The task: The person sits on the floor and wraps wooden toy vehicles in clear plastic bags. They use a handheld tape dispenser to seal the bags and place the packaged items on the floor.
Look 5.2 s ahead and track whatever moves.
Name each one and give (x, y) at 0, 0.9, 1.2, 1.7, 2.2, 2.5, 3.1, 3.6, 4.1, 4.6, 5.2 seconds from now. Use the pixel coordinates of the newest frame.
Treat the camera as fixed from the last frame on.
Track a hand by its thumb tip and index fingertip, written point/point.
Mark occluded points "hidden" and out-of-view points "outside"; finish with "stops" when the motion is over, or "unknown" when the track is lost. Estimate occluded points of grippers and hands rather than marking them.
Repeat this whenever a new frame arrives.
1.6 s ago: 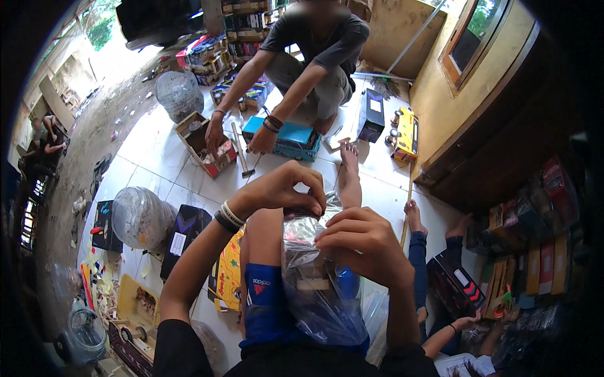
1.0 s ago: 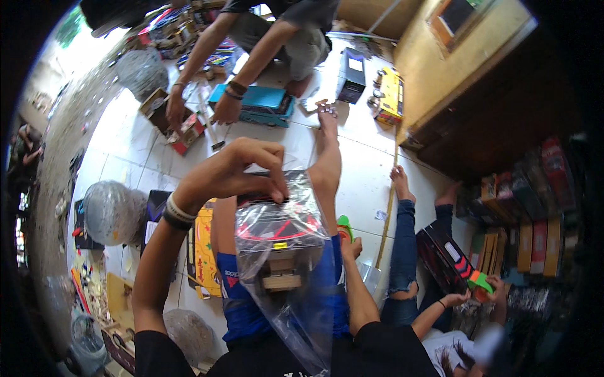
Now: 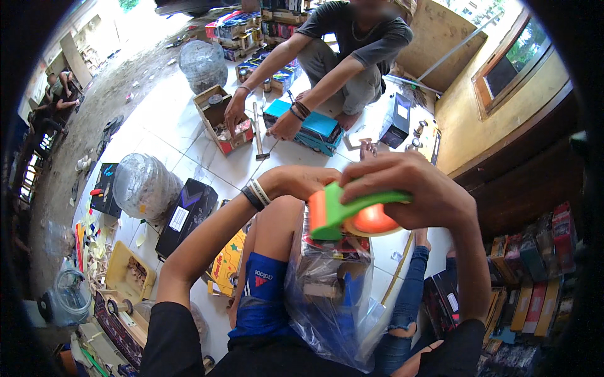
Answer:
black wooden toy bus in clear plastic bag: (334, 259) (329, 250) (325, 248) (320, 259) (333, 253) (326, 254) (304, 264) (337, 259) (339, 255) (318, 280) (310, 276)
green and orange tape dispenser: (357, 211) (392, 217) (379, 205) (358, 224) (376, 170) (356, 165) (374, 200) (433, 242) (410, 258) (394, 261) (362, 265)
left hand: (343, 213)/(359, 202) (358, 205)/(358, 195) (346, 205)/(346, 196) (347, 206)/(352, 203) (321, 197)/(342, 175) (339, 179)/(363, 149) (310, 203)/(308, 209) (322, 202)/(310, 217) (326, 210)/(322, 220) (339, 258)/(353, 253) (356, 251)/(343, 245)
right hand: (385, 206)/(350, 202) (426, 208)/(383, 206) (410, 197)/(372, 193) (394, 214)/(359, 190) (393, 154)/(351, 143) (382, 149)/(329, 138) (402, 202)/(378, 184) (453, 242)/(456, 238) (427, 262)/(426, 252) (401, 279)/(389, 270) (359, 257)/(364, 253)

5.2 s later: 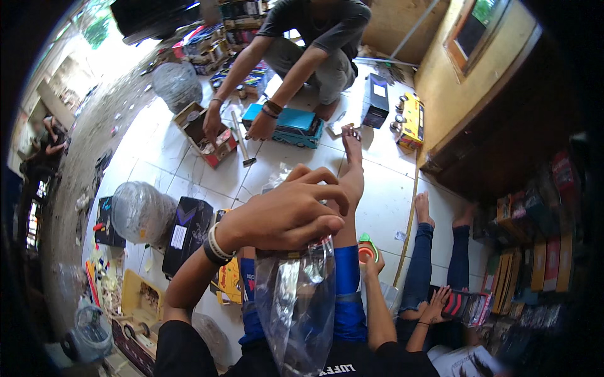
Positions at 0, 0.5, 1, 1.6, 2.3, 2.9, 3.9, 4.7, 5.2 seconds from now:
black wooden toy bus in clear plastic bag: (294, 269) (312, 257) (318, 264) (352, 281) (364, 206) (331, 204) (315, 211) (320, 210) (320, 209)
left hand: (334, 236)/(326, 232) outside (324, 301)/(325, 262) (318, 206)/(325, 203) (288, 251)/(293, 243) (262, 199)/(266, 196) (267, 210)/(266, 197) (320, 197)/(312, 193) (319, 208)/(316, 207)
right hand: (363, 244)/(368, 238) (377, 259)/(381, 223) (302, 344)/(305, 329) (479, 281)/(447, 280) (470, 158)/(449, 160) (404, 172)/(396, 186) (354, 202)/(355, 201) (324, 195)/(323, 196) (319, 198)/(318, 195)

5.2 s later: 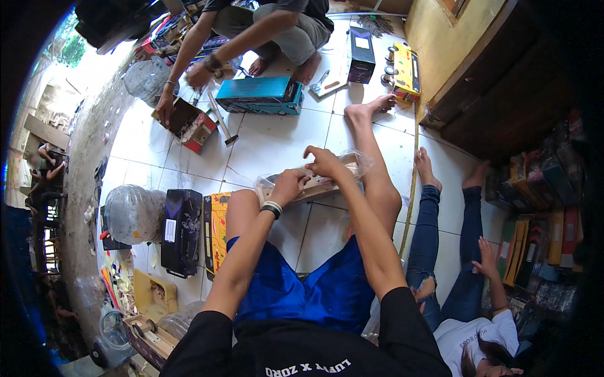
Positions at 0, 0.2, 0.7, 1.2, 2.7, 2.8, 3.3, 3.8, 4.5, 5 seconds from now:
green and orange tape dispenser: (350, 231) (350, 231) (350, 231) (350, 231) (302, 160) (302, 160) (300, 166) (321, 227) (317, 220) (336, 217)
left hand: (307, 179)/(305, 178) (308, 179)/(304, 184) (307, 184)/(310, 180) (309, 177)/(307, 182) (312, 182)/(294, 179) (311, 182)/(294, 178) (311, 180)/(301, 178) (306, 184)/(301, 169) (303, 210)/(322, 197) (289, 226)/(296, 216)
right hand: (307, 168)/(306, 165) (314, 183)/(311, 177) (314, 179)/(311, 176) (411, 203)/(409, 202) (299, 149)/(304, 143) (299, 150)/(303, 144) (306, 167)/(307, 157) (326, 237)/(328, 221) (320, 232)/(318, 215) (344, 225)/(349, 208)

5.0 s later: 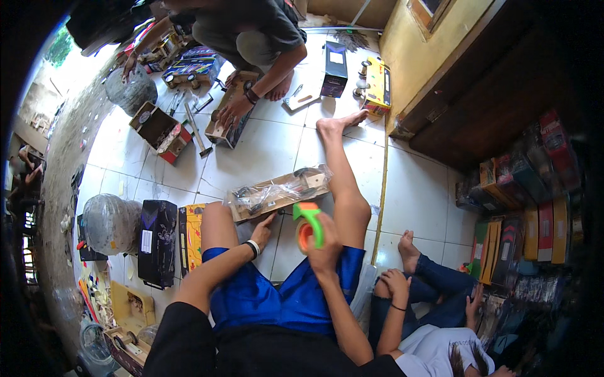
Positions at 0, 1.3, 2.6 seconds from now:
black wooden toy bus in clear plastic bag: (278, 193) (340, 197) (216, 255)
green and orange tape dispenser: (308, 226) hidden (302, 356)
left hand: (262, 237)/(268, 228) (314, 291)/(276, 234) outside
right hand: (316, 234)/(320, 217) (371, 231)/(369, 220) (260, 353)/(258, 340)

